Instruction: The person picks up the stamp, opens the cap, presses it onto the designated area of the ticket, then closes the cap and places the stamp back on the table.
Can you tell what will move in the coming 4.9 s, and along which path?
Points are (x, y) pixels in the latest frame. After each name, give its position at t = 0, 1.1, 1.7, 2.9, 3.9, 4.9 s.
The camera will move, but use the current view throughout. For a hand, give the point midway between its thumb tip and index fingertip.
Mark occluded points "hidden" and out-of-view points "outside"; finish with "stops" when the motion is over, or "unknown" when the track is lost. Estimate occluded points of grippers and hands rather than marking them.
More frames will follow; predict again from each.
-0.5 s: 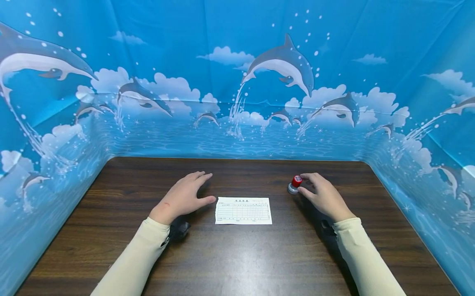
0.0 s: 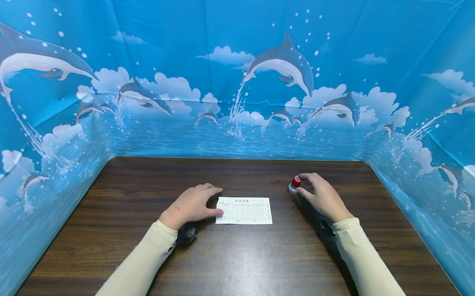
red-handled stamp: (295, 183) (296, 183) (279, 180) (253, 184) (255, 187) (257, 185)
round translucent stamp cap: (292, 190) (292, 190) (269, 184) (239, 186) (242, 187) (243, 184)
left hand: (217, 201) (220, 208) (222, 201) (239, 187) stops
right hand: (293, 183) (290, 183) (277, 181) (252, 185) (250, 190) (252, 189)

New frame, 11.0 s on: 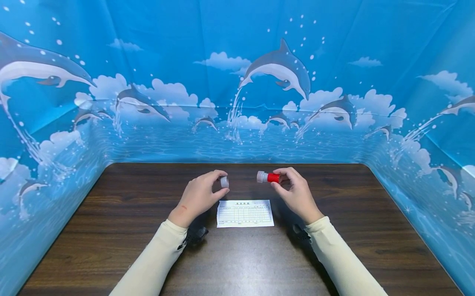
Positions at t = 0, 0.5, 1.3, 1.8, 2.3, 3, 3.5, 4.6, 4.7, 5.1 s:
round translucent stamp cap: (224, 182) (212, 180) (201, 183) stops
white paper ticket: (245, 214) (245, 214) (245, 214) (245, 214) (245, 214) (245, 214) (245, 214) (244, 209) (245, 208) (244, 204)
left hand: (222, 183) (209, 180) (195, 182) (193, 185) (192, 185) (203, 181) (221, 196) (225, 211) (226, 209) (224, 204)

